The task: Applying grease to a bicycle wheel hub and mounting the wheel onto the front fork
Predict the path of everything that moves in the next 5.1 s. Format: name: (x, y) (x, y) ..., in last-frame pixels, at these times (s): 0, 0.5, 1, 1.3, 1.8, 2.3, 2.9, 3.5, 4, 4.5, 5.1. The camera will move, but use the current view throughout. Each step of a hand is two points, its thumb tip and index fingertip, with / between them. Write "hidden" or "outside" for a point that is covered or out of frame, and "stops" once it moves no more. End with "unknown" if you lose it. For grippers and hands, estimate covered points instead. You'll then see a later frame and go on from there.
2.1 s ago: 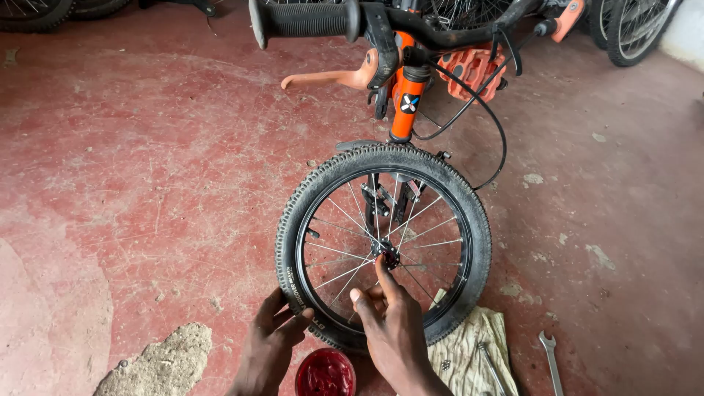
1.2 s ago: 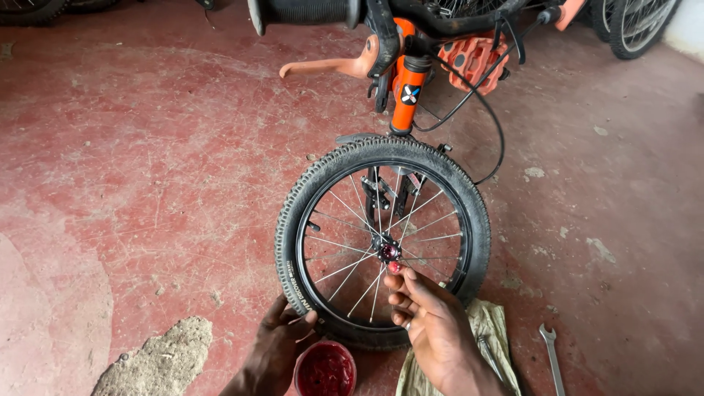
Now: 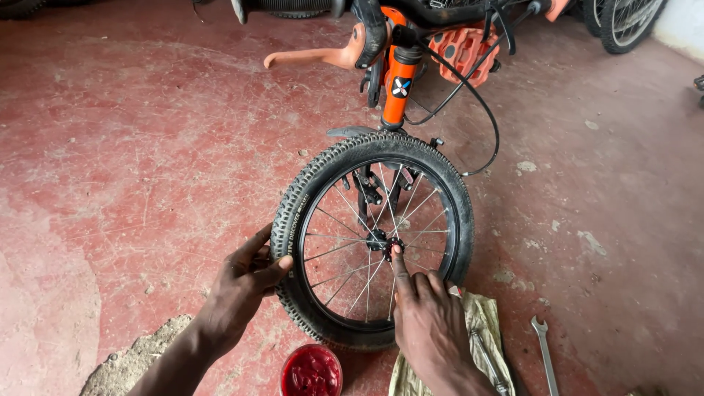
jar of red grease: (311, 373) (311, 373) (311, 373) (311, 373) (328, 373) (385, 319) (412, 324) (404, 340) (381, 363) (345, 394) (329, 393)
left hand: (288, 264)/(292, 225) (291, 265)/(294, 225) (290, 265)/(287, 223) (287, 257)/(279, 228) (315, 393)/(331, 327) (360, 359)/(371, 290) (393, 345)/(412, 277) (387, 360)/(422, 306) (388, 391)/(368, 317) outside/(331, 355) outside/(318, 357)
right hand: (404, 297)/(401, 247) (392, 293)/(401, 250) (402, 297)/(401, 249) (395, 289)/(395, 268) (404, 313)/(401, 286) (429, 361)/(426, 305) (464, 383)/(424, 337) (433, 379)/(419, 367) (456, 370)/(448, 339) (451, 377)/(436, 345) (445, 373)/(442, 354)

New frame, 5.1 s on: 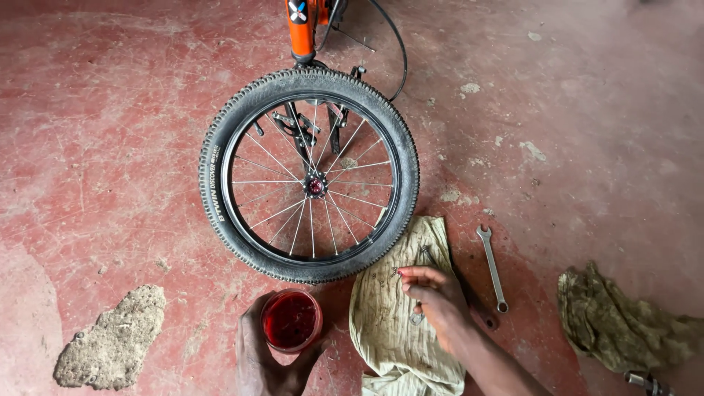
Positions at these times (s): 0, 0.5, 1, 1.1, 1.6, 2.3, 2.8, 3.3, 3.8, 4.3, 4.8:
small black bicycle wheel: (310, 178) (310, 178) (310, 178) (310, 178) (308, 176) (305, 177) (306, 174) (307, 173) (308, 175) (302, 168) (303, 149)
left hand: (328, 346)/(276, 295) (325, 347)/(272, 296) (331, 345)/(270, 296) (330, 350)/(272, 298) (246, 249)/(242, 227) (222, 190)/(226, 146) (233, 145)/(237, 112) (235, 147)/(237, 110) (238, 152)/(240, 115) (232, 140)/(232, 100) (250, 89)/(241, 58)
right hand: (406, 289)/(403, 273) (403, 278)/(401, 273) (406, 281)/(408, 259) (405, 281)/(409, 257) (395, 272)/(395, 267) (366, 234)/(357, 208) (363, 204)/(331, 190) (372, 203)/(334, 196) (375, 208)/(336, 201) (370, 219)/(376, 199) (368, 238)/(372, 212)

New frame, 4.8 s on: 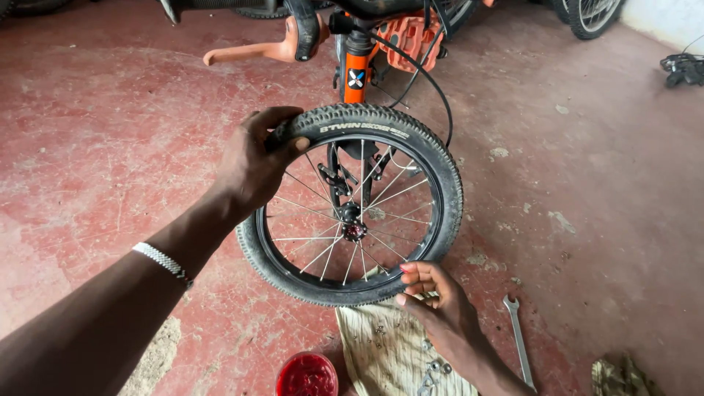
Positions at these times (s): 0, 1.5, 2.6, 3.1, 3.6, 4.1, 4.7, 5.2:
small black bicycle wheel: (350, 209) (347, 211) (346, 210) (340, 214) (381, 220) (448, 250) (449, 265) (438, 277)
left hand: (307, 147)/(302, 118) (285, 293)/(261, 269) (262, 261)/(250, 231) (232, 227)/(242, 223) (241, 203)/(282, 223) (313, 217)/(323, 225) (347, 247)/(339, 221) (332, 231)/(334, 235)
right hand: (397, 301)/(401, 272) (398, 331)/(398, 308) (393, 254)/(358, 223) (437, 221)/(466, 210) (500, 202)/(471, 210) (535, 233)/(535, 241) (554, 217)/(540, 217) (532, 226)/(518, 243)

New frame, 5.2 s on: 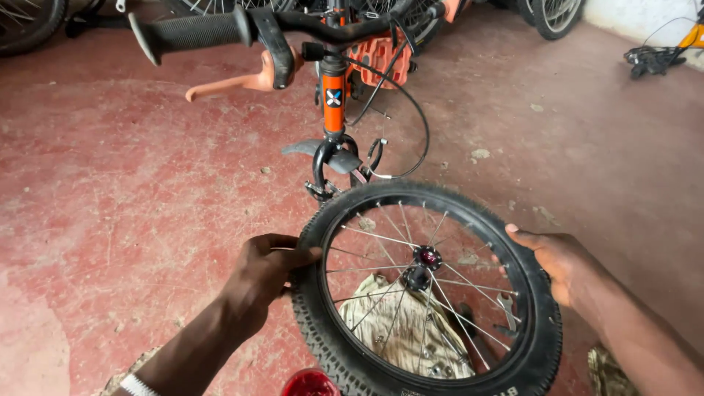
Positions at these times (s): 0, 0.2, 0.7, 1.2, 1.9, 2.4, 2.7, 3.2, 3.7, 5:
small black bicycle wheel: (425, 288) (431, 303) (360, 285) (380, 246) (360, 243) (356, 238) (350, 237) (336, 249) (355, 249) (357, 247)
orange child's bicycle: (333, 97) (333, 97) (333, 97) (333, 97) (360, 78) (370, 107) (369, 110) (354, 104) (346, 107) (343, 102)
left hand: (314, 253)/(318, 257) (287, 244)/(299, 281) (185, 242)/(213, 250) (231, 236)/(249, 223) (341, 15)/(383, 15) outside outside outside/(268, 2) outside/(245, 17) outside/(240, 10)
right hand: (511, 230)/(499, 248) (502, 242)/(488, 259) (457, 214)/(446, 240) (484, 192)/(471, 207) (448, 222)/(466, 217) (444, 216)/(458, 209) (430, 204)/(450, 202) (440, 213)/(453, 219) (453, 215)/(475, 212) (440, 224)/(447, 229)

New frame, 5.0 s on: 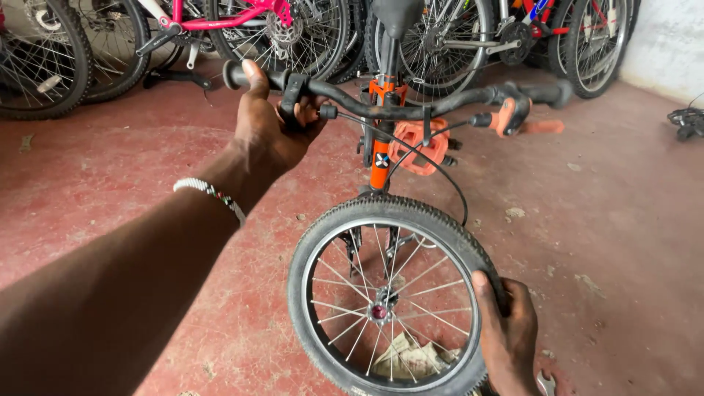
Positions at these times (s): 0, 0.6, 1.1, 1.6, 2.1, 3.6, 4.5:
small black bicycle wheel: (392, 301) (389, 313) (384, 319) (338, 326) (300, 343) (301, 351) (303, 359)
jar of red grease: hidden hidden hidden outside outside (474, 353) (474, 356)
orange child's bicycle: (382, 158) (384, 158) (387, 172) stops
left hand: (241, 61)/(296, 85) (260, 66)/(291, 96) (316, 239)/(324, 247) (243, 317)/(247, 294) (190, 359)/(207, 363) (223, 347)/(215, 369) (233, 356)/(225, 370)
right hand: (479, 285)/(485, 289) (485, 294)/(489, 296) (475, 302)/(492, 292) (453, 338)/(467, 306) outside (505, 367)/(523, 380) outside

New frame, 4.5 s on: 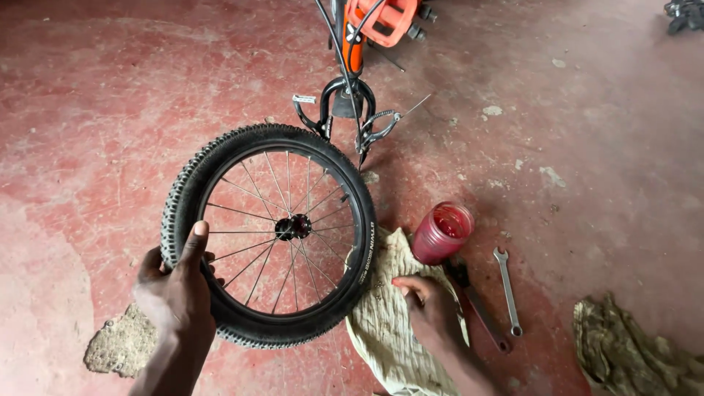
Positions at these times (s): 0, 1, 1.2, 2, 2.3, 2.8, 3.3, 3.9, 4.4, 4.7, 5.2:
small black bicycle wheel: (272, 233) (270, 232) (270, 232) (282, 224) (289, 228) (290, 229) (287, 228) (277, 229) (278, 228) (273, 224) (280, 239)
left hand: (196, 229)/(192, 245) (195, 230)/(190, 249) (195, 229)/(191, 248) (203, 221)/(207, 241) (223, 219)/(222, 242) (227, 221)/(221, 240) (217, 223)/(217, 235) (206, 222)/(203, 233) (210, 224)/(204, 235) (197, 222)/(203, 240) (205, 231)/(207, 248)
right hand: (407, 296)/(396, 281) (395, 303)/(386, 287) (395, 304)/(379, 283) (403, 284)/(408, 267) (430, 237)/(451, 213) (453, 257)/(457, 233) (401, 285)/(401, 272) (396, 314)/(375, 293) (389, 315)/(385, 299) (395, 286)/(390, 274) (323, 238)/(310, 225)

